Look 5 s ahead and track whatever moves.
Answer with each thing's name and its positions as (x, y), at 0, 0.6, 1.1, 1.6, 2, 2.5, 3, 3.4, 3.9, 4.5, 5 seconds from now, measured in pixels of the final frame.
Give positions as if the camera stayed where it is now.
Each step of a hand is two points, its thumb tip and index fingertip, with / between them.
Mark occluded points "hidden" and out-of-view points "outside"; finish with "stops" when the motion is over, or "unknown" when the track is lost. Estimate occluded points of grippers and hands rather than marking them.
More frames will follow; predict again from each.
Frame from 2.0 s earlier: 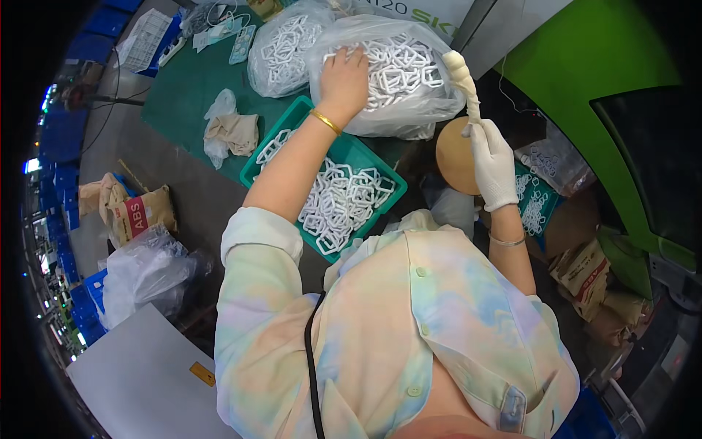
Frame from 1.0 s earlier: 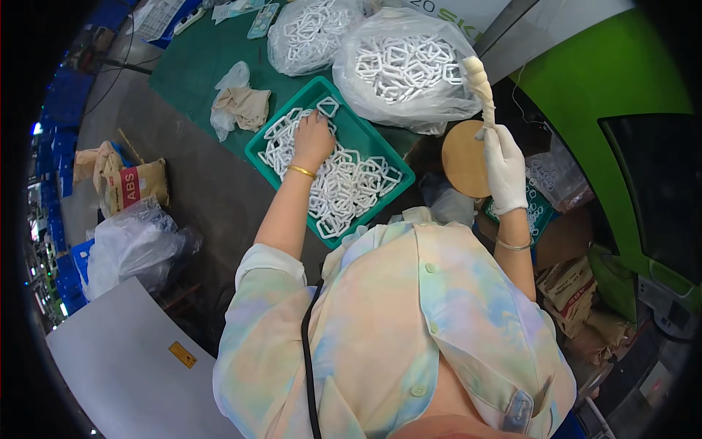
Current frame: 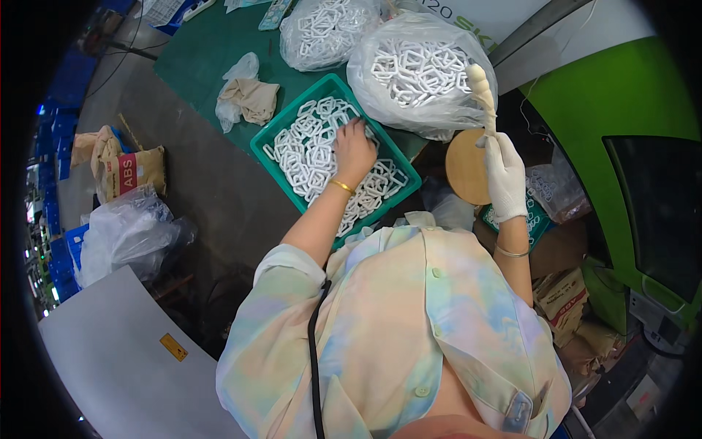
cloth-wrapped stick: (485, 101) (491, 106) (485, 101) (479, 101) (473, 105) (396, 117) (421, 89) (413, 95) (430, 97) (476, 73) (415, 110)
bunch of white plastic rings: hidden (337, 113) (335, 118) (354, 133) (347, 133) (378, 118) (407, 128) (408, 128) (396, 125) (412, 117) (397, 113)
left hand: (364, 140)/(362, 121) (332, 120)/(335, 115) (336, 122)/(336, 115) (358, 133)/(349, 126) (346, 137)/(347, 129) (371, 118)/(384, 98) (410, 117)/(421, 109) (406, 129)/(413, 118) (405, 117)/(420, 110) (414, 113)/(431, 95) (397, 116)/(406, 97)
right hand: (489, 138)/(480, 144) (495, 143)/(486, 149) (489, 139)/(480, 144) (485, 139)/(477, 144) (479, 142)/(473, 147) (420, 156)/(416, 160) (410, 145)/(424, 126) (425, 143)/(429, 135) (444, 139)/(445, 139) (443, 123)/(461, 119) (441, 146)/(441, 150)

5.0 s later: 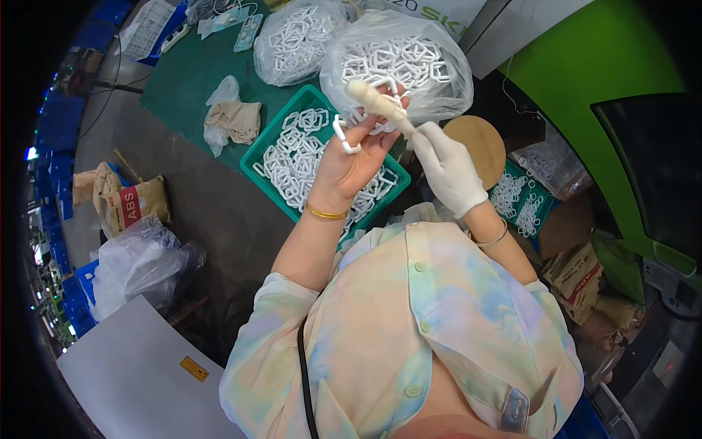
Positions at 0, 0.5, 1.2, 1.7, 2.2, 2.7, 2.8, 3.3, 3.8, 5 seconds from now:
cloth-wrapped stick: (386, 109) (389, 107) (482, 82) (475, 82) (467, 81) (462, 85) (462, 84) (467, 89) (461, 89) (454, 92)
bunch of white plastic rings: (370, 114) (366, 112) (382, 67) hidden hidden hidden hidden hidden hidden hidden
left hand: (369, 117)/(377, 96) (369, 112)/(383, 82) (390, 87)/(404, 70) (370, 42)/(374, 27) (370, 43)/(361, 24) (389, 100)/(395, 76) (372, 89)/(371, 71) (333, 133)/(329, 124) (345, 147)/(343, 141) (338, 134)/(332, 129)
right hand: (417, 140)/(418, 143) (419, 142)/(418, 145) (487, 117)/(480, 125) (483, 118)/(476, 126) (477, 117)/(471, 125) (475, 121)/(468, 129) (474, 122)/(468, 129) (477, 126)/(470, 134) (472, 129)/(466, 133) (466, 129)/(460, 134)

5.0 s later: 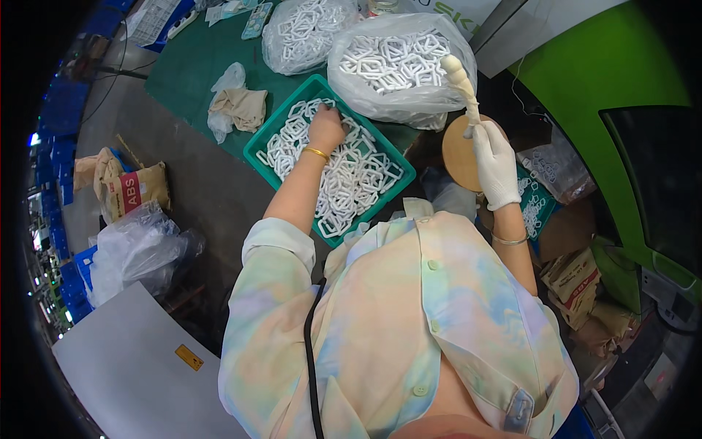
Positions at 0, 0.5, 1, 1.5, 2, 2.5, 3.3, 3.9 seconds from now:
cloth-wrapped stick: (465, 89) (462, 87) (459, 88) (426, 96) (409, 103) (418, 82) (390, 120) (444, 61)
bunch of white plastic rings: (337, 115) (345, 122) (329, 120) (333, 112) (365, 98) (410, 119) (376, 111) (392, 115)
left hand: (343, 127)/(338, 121) (342, 124)/(337, 115) (325, 116)/(320, 112) (326, 117)/(332, 103) (361, 94)/(367, 82) (409, 120)/(408, 97) (384, 94)/(399, 90) (397, 109)/(407, 95)
right hand: (476, 128)/(469, 132) (473, 127)/(468, 135) (472, 127)/(466, 137) (446, 132)/(442, 139) (423, 142)/(418, 145) (419, 134)/(430, 132) (424, 148)/(428, 148) (435, 113)/(442, 104)

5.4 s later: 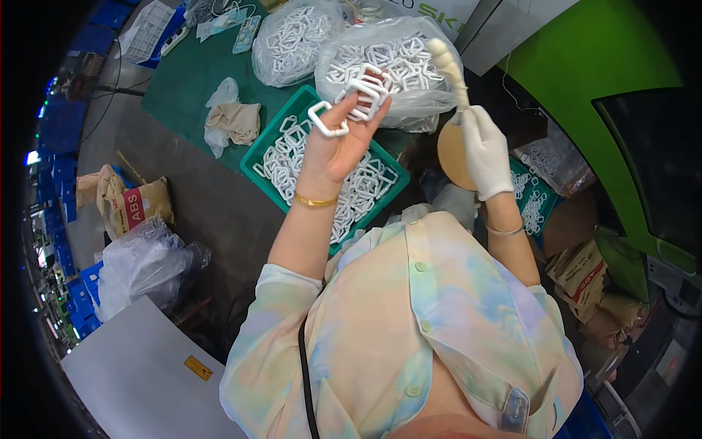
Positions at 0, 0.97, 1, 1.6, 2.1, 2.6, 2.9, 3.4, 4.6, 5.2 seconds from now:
cloth-wrapped stick: (453, 74) (431, 1) outside (376, 5) (374, 10) (375, 5) outside outside (432, 107) (417, 127)
bunch of white plastic rings: hidden hidden hidden hidden hidden hidden hidden hidden (306, 128) (320, 126)
left hand: (355, 93)/(364, 78) (294, 105)/(288, 90) (294, 114)/(287, 99) (311, 151)/(299, 139) (311, 149)/(300, 138) (311, 148)/(300, 138) (310, 149)/(299, 138) (273, 175)/(247, 174) (305, 125)/(303, 119) (315, 123)/(309, 117)
right hand: (462, 114)/(457, 122) (462, 24)/(463, 23) (456, 17)/(457, 16) (398, 1)/(401, 4) (389, 2)/(393, 5) outside/(396, 1) outside/(406, 1) outside/(412, 7) (449, 141)/(438, 150) (437, 161)/(429, 169)

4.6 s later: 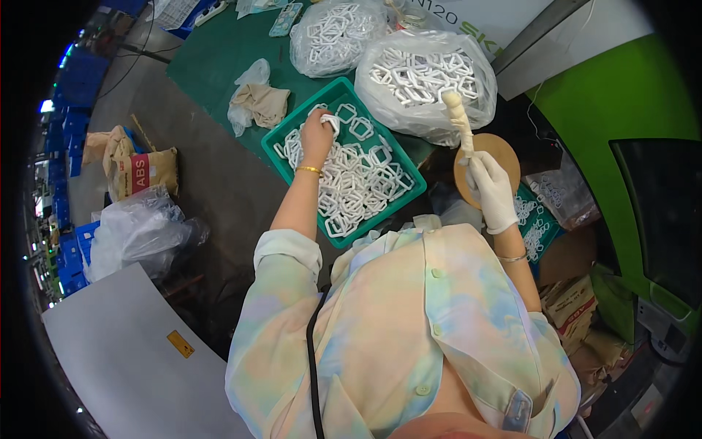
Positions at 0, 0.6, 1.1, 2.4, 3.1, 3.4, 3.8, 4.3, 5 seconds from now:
cloth-wrapped stick: (461, 123) (443, 140) (408, 136) (443, 120) (480, 93) (480, 95) (464, 108) (462, 103) (514, 107)
bunch of white plastic rings: (330, 123) (344, 124) (374, 116) (397, 140) (417, 132) (416, 125) (406, 119) (425, 114) hidden
left hand: (329, 121)/(328, 114) (339, 120)/(334, 113) (366, 121)/(369, 107) (408, 128)/(417, 132) (413, 123)/(434, 112) (417, 117)/(436, 103) (405, 114)/(422, 96) (422, 102)/(439, 93) (414, 62)/(415, 39)
right hand: (472, 158)/(460, 165) (457, 175)/(449, 182) (431, 170)/(425, 173) (453, 163)/(450, 160) (442, 141)/(460, 130) (457, 138)/(463, 138) (469, 155)/(460, 167) (486, 145)/(478, 154) (515, 143)/(503, 152)

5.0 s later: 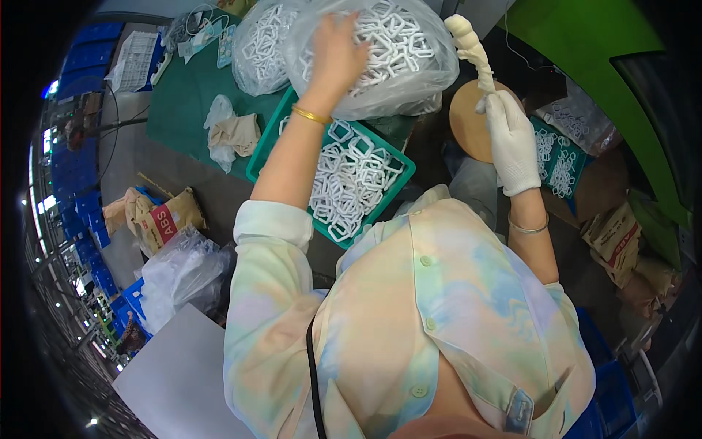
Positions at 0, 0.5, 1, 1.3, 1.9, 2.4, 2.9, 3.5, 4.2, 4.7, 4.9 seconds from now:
cloth-wrapped stick: (475, 53) (463, 55) (460, 65) (467, 79) (453, 87) (447, 88) (447, 86) (407, 111) (370, 113) (373, 89) (367, 88)
bunch of white plastic rings: hidden hidden hidden hidden (346, 126) (351, 129) (361, 139) (342, 131) (354, 127) (372, 132) (379, 131)
left hand: (353, 41)/(344, 16) (379, 25)/(370, 5) (360, 55)/(348, 30) (346, 80)/(344, 62) (350, 133)/(338, 122) (347, 128)/(341, 124) (365, 142)/(355, 134) (341, 136)/(338, 126) (341, 133)/(350, 112) (369, 124)/(378, 108) (375, 132)/(375, 111)
right hand: (489, 97)/(481, 111) (482, 99)/(476, 110) (480, 108)/(472, 120) (484, 121)/(479, 133) (471, 130)/(467, 141) (468, 131)/(465, 143) (471, 130)/(467, 140) (438, 143)/(436, 150) (401, 150)/(399, 152) (384, 158)/(392, 137) (380, 157)/(395, 132)

